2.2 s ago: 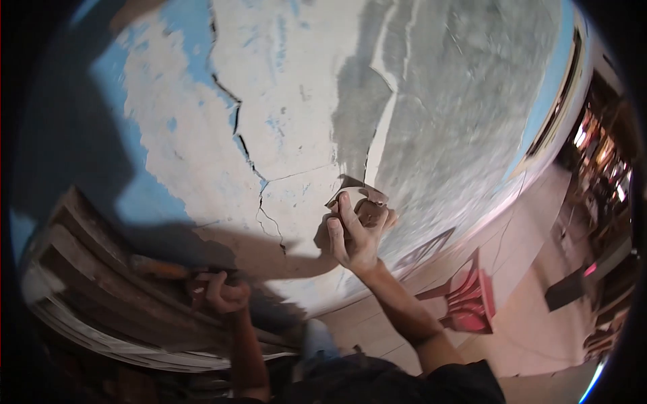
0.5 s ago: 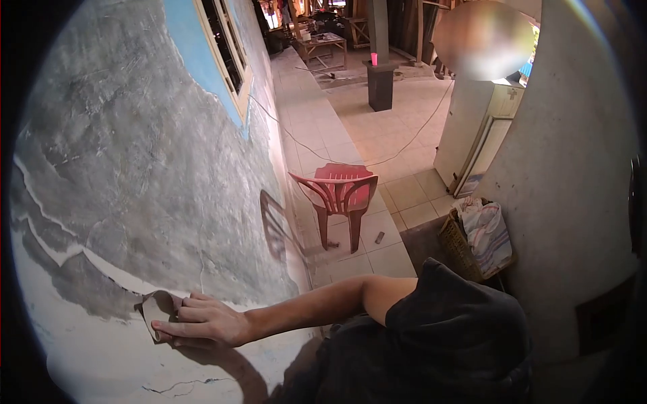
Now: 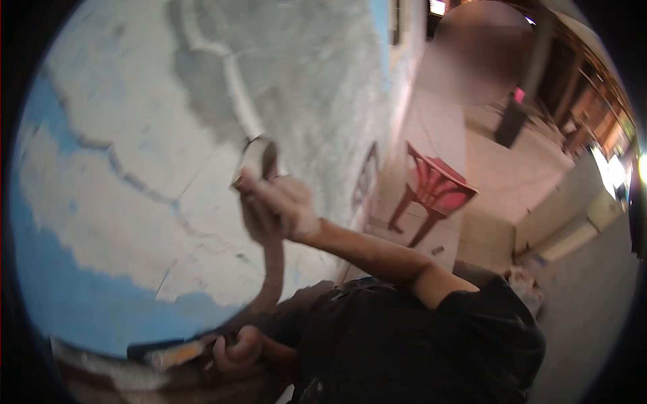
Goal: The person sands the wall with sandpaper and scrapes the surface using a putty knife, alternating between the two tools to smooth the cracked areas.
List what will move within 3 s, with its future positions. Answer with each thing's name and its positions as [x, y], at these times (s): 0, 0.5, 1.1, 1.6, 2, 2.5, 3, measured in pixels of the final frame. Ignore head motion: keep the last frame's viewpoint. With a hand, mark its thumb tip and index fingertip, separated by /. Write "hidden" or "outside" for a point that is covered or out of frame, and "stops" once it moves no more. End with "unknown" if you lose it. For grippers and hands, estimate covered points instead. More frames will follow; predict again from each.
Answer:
large curled sandpaper sheet: [257, 162] [247, 132] [262, 155] [256, 141] [265, 137] [268, 127] [276, 159]
putty knife with wooden handle: [194, 350] [192, 352] [199, 346] [200, 344] [209, 336] [219, 325] [221, 327]
small folded sandpaper piece: hidden [210, 372] [214, 363] [214, 358] [224, 350] [232, 340] [237, 345]
left hand: [227, 359]/[216, 338] [219, 348]/[214, 335] [226, 349]/[219, 332] [233, 344]/[224, 329] [244, 335]/[233, 322] [242, 324]/[237, 312] [246, 327]/[238, 314]
right hand: [253, 193]/[248, 169] [241, 169]/[232, 142] [252, 182]/[245, 157] [251, 174]/[244, 145] [261, 171]/[254, 145] [260, 168]/[255, 138] [269, 186]/[263, 159]

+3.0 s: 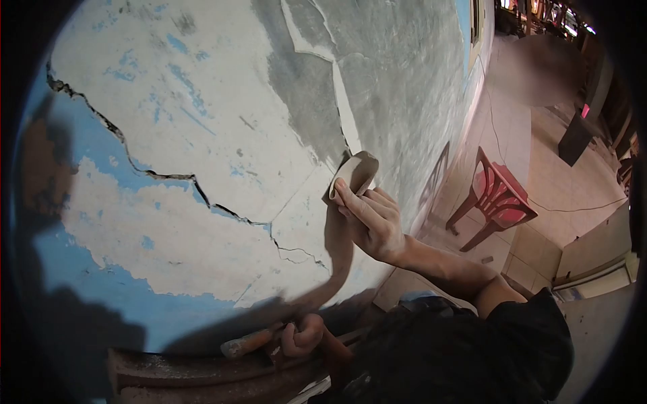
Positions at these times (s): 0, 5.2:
large curled sandpaper sheet: [354, 175] [311, 216]
right hand: [341, 203]/[339, 175] [314, 252]/[306, 201]

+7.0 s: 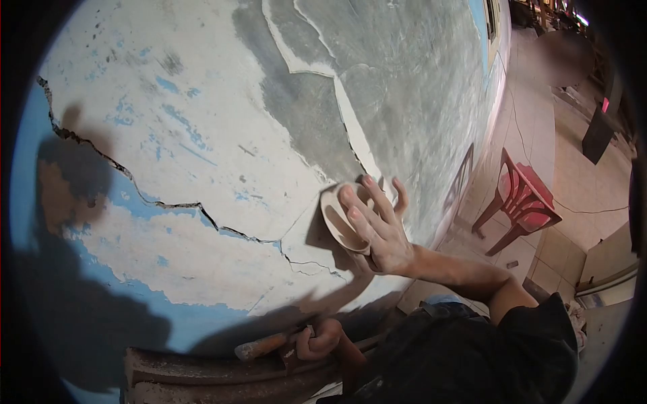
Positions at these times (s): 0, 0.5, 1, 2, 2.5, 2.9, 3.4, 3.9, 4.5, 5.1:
large curled sandpaper sheet: [343, 217] [310, 191] [332, 207] [334, 199] [345, 222] [343, 209] [350, 210] [344, 212] [359, 228] [355, 213]
right hand: [346, 237]/[338, 203] [314, 247]/[322, 189] [330, 259]/[329, 214] [348, 245]/[344, 212] [348, 255]/[347, 223] [347, 249]/[348, 209] [345, 260]/[349, 218] [351, 256]/[353, 219] [358, 264]/[353, 229] [360, 248]/[351, 226]

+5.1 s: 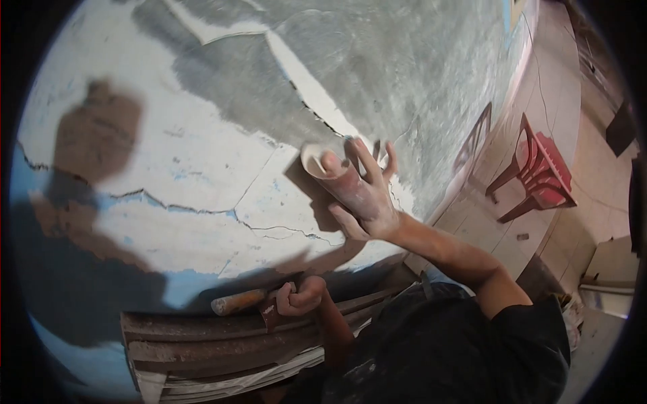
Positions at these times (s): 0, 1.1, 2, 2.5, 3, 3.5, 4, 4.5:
large curled sandpaper sheet: [332, 173] [486, 183] [534, 154] [504, 184] [448, 214] [435, 287] [493, 192] [478, 107]
putty knife with wooden handle: [257, 297] [451, 235] [519, 225] [487, 240] [410, 277] [378, 281] [489, 128] [485, 53]
small folded sandpaper piece: [270, 314] hidden [454, 258] [450, 251] [395, 269] [374, 251] [346, 226] [329, 199]
left hand: [295, 302]/[284, 287] [444, 256]/[446, 258] [463, 261]/[451, 244] [434, 247]/[450, 237] [381, 257]/[395, 239] [363, 266]/[367, 247] [360, 232]/[325, 226] [363, 181]/[326, 185]
right hand: [336, 210]/[326, 187] [493, 192]/[476, 180] [549, 151]/[536, 152] [526, 173]/[509, 183] [464, 213]/[452, 209] [411, 290]/[405, 268] [482, 171]/[482, 167] [483, 76]/[476, 77]

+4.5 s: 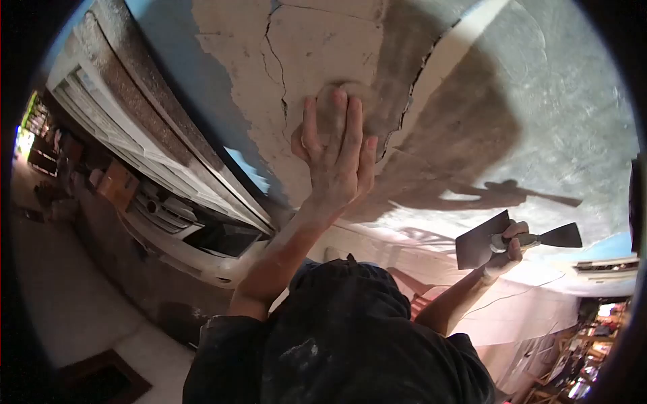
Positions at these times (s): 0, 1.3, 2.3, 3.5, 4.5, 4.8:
large curled sandpaper sheet: [480, 240] [478, 226] [476, 229] stops
putty knife with wooden handle: [534, 239] [527, 219] stops
small folded sandpaper piece: [339, 109] [360, 120] [348, 87] [342, 74] [340, 106] [331, 72]
left hand: [371, 139]/[353, 100] [428, 164]/[385, 100] [427, 154]/[360, 86] [423, 144]/[360, 71] [413, 153]/[362, 97] [414, 131]/[349, 70]
right hand: [513, 240]/[508, 233] [510, 216]/[502, 211] [508, 211]/[501, 210] [510, 208]/[500, 205] stops

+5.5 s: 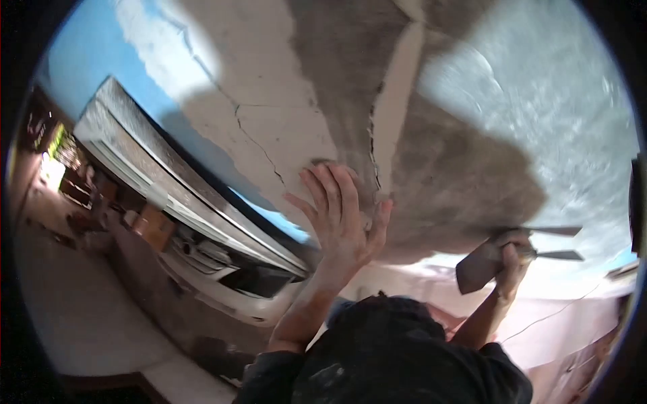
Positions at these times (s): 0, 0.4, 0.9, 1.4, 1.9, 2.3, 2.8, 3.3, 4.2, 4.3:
large curled sandpaper sheet: [479, 266] [480, 269] [478, 272] [479, 273] [480, 273] [477, 273] [472, 271] [468, 274] [482, 269] [484, 268]
putty knife with wooden handle: [535, 254] [528, 255] [529, 259] [529, 259] [531, 259] [530, 258] [522, 252] [514, 255] [526, 251] [528, 250]
small folded sandpaper piece: [332, 173] [317, 167] [293, 140] [288, 118] [319, 159] [335, 182] [322, 179] [322, 187] [302, 162] [328, 169]
left hand: [384, 199]/[333, 159] [379, 195]/[309, 151] [370, 182]/[290, 132] [380, 179]/[291, 118] [392, 199]/[312, 145] [397, 215]/[333, 174] [401, 210]/[329, 169] [375, 205]/[323, 178] [380, 205]/[303, 162] [394, 214]/[332, 173]
right hand: [507, 250]/[500, 244] [502, 251]/[495, 247] [505, 258]/[496, 248] [508, 257]/[498, 249] [510, 257]/[501, 247] [508, 255]/[499, 247] [506, 245]/[497, 243] [505, 246]/[489, 244] [518, 237]/[503, 235] [521, 234]/[505, 233]

